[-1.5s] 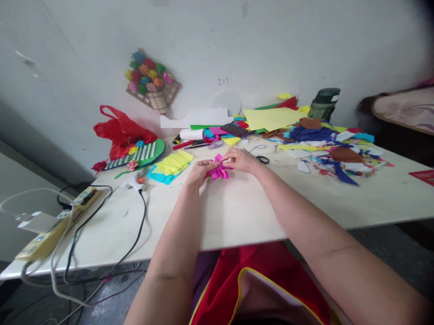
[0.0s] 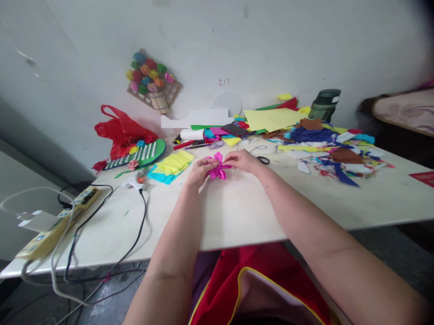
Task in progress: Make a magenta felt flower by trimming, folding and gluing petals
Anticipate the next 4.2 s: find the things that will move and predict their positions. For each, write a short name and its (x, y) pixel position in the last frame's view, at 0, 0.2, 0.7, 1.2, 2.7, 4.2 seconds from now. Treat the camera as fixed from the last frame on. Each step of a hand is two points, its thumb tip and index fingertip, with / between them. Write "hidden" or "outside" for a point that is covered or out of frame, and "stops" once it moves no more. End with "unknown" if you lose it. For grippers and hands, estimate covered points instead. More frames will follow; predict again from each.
left hand: (219, 165)/(217, 163) (220, 164)/(217, 164) (219, 165)/(217, 165) (219, 165)/(217, 167) (219, 163)/(217, 159) (214, 158)/(213, 163)
right hand: (224, 164)/(224, 165) (223, 164)/(222, 163) (224, 162)/(220, 162) (222, 165)/(221, 167) (222, 161)/(220, 161) (244, 153)/(243, 153)

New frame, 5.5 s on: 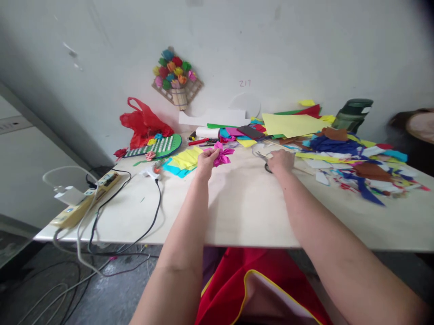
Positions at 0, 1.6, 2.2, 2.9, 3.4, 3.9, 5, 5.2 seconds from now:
magenta felt flower: (221, 154) (138, 150) (209, 153) (220, 161) stops
white hot glue gun: (152, 172) (167, 144) (245, 131) (249, 144) (245, 148) (242, 152) (239, 154) (239, 154)
left hand: (222, 149)/(219, 154) (132, 144)/(136, 147) (206, 145)/(207, 150) (218, 155)/(219, 159) stops
right hand: (272, 158)/(270, 154) (168, 149)/(169, 147) (235, 140)/(241, 141) (242, 153)/(242, 153) (240, 159)/(247, 167) (238, 163)/(245, 167) (235, 165)/(245, 169) (235, 166)/(245, 168)

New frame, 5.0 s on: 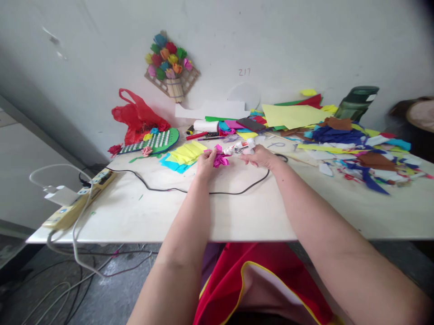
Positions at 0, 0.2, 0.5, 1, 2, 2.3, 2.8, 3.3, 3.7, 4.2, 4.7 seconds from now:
magenta felt flower: (220, 157) (220, 157) (220, 157) (220, 157) (216, 153) (213, 151) (226, 155) (227, 158) stops
white hot glue gun: (241, 146) (241, 146) (241, 146) (241, 146) (250, 140) (242, 150) (238, 150) hidden hidden hidden hidden
left hand: (219, 147)/(220, 154) (219, 147)/(219, 154) (219, 148)/(219, 154) (218, 147)/(219, 154) (214, 147)/(213, 151) (211, 144)/(210, 148) (224, 149)/(224, 152) (228, 152)/(227, 156) (231, 153)/(228, 159) (232, 154)/(229, 158) (228, 153)/(229, 157)
right hand: (237, 158)/(246, 162) (236, 159)/(246, 161) (236, 158)/(246, 160) (237, 158)/(247, 159) (249, 150)/(249, 145) (244, 157)/(242, 148) (242, 158)/(239, 152) (235, 149)/(234, 149) (232, 154)/(232, 156) stops

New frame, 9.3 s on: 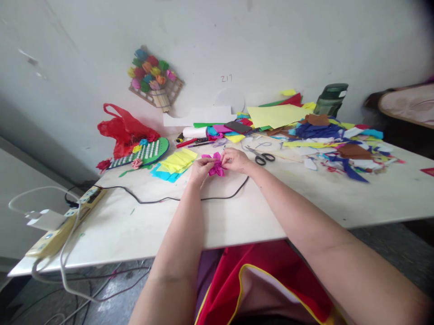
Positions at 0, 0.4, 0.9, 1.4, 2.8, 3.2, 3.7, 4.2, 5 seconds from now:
magenta felt flower: (216, 165) (217, 167) (214, 163) (212, 158) (216, 162) (221, 166) (221, 169) (221, 170) (222, 175)
left hand: (215, 164)/(218, 161) (216, 165)/(219, 163) (213, 161)/(214, 158) (210, 155)/(209, 153) (211, 159)/(204, 150) (215, 166)/(210, 152) (215, 164)/(215, 153) (213, 157)/(209, 155) (222, 168)/(219, 158)
right hand: (224, 165)/(224, 167) (225, 163)/(223, 165) (224, 158)/(222, 155) (218, 154)/(224, 162) (224, 162)/(227, 163) (227, 160)/(224, 158) (227, 160)/(222, 157) (227, 160)/(222, 157) (223, 162)/(219, 159)

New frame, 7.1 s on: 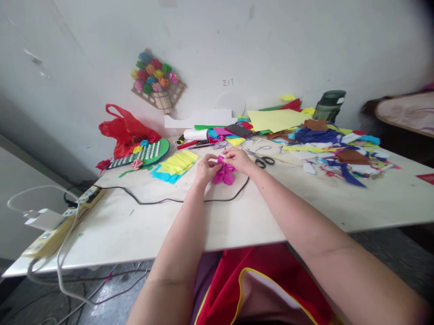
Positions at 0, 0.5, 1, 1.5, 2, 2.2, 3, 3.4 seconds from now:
left hand: (225, 165)/(218, 160) (225, 164)/(221, 165) (226, 165)/(220, 165) (228, 166)/(223, 166) (227, 168)/(222, 168) (227, 168)/(222, 168) (224, 165)/(217, 167) (223, 167)/(217, 168)
right hand: (224, 161)/(225, 163) (223, 160)/(225, 162) (226, 157)/(225, 159) (227, 160)/(229, 164) (226, 161)/(227, 164) (226, 161)/(227, 165) (265, 148)/(263, 148) (271, 156)/(274, 153)

